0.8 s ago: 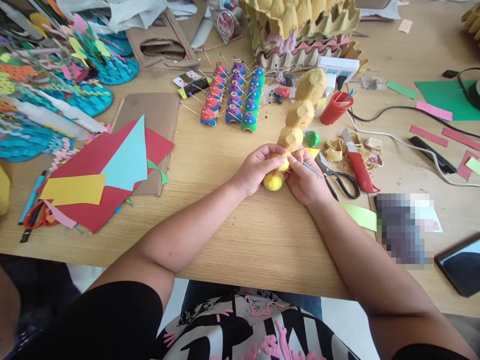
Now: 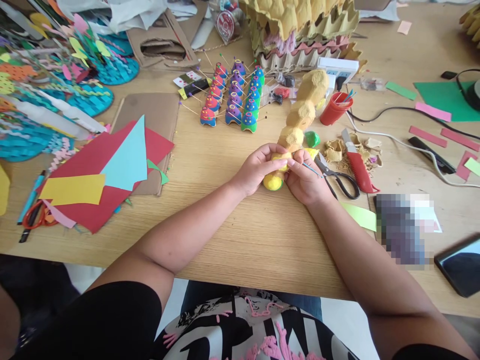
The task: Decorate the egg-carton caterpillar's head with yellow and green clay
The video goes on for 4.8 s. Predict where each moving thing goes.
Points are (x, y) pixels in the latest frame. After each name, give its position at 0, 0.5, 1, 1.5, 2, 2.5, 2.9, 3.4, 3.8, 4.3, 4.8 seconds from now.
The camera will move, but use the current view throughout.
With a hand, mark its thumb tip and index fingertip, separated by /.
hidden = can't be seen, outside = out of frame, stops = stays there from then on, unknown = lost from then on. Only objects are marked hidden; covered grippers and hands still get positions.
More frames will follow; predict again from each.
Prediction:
yellow egg-carton caterpillar strip with clay: (294, 132) (294, 133) (294, 133) (294, 133) (293, 134) (293, 133) (293, 132) (294, 133) (292, 135) (288, 140) (287, 142)
left hand: (288, 157)/(282, 153) (289, 156)/(282, 154) (286, 152)/(287, 153) (290, 156)/(289, 151) (288, 154)/(288, 151) (287, 152)/(284, 150) (289, 154)/(283, 150) (290, 154)/(280, 151) (288, 150)/(281, 146) (285, 147)/(283, 144) (284, 146)/(284, 143)
right hand: (287, 158)/(299, 164) (285, 158)/(299, 164) (289, 155)/(299, 163) (287, 156)/(298, 162) (290, 153)/(299, 163) (289, 154)/(299, 165) (288, 156)/(298, 166) (287, 156)/(297, 164) (297, 149)/(297, 161) (293, 150)/(300, 163) (293, 151)/(302, 163)

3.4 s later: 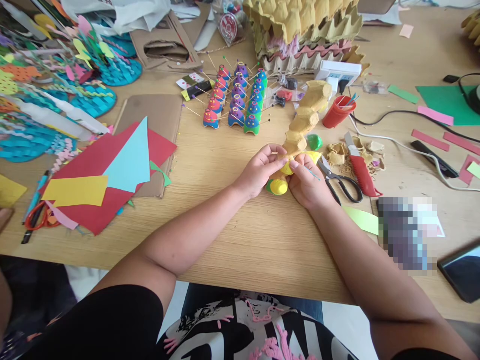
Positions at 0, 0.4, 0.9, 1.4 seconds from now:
yellow egg-carton caterpillar strip with clay: (298, 137) (296, 139) (292, 144) (290, 145)
left hand: (294, 158)/(283, 155) (292, 155)/(284, 149) (289, 151)/(287, 147) (288, 150)/(288, 147)
right hand: (291, 160)/(300, 168) (301, 153)/(300, 165) (297, 155)/(303, 167) (297, 155)/(305, 167)

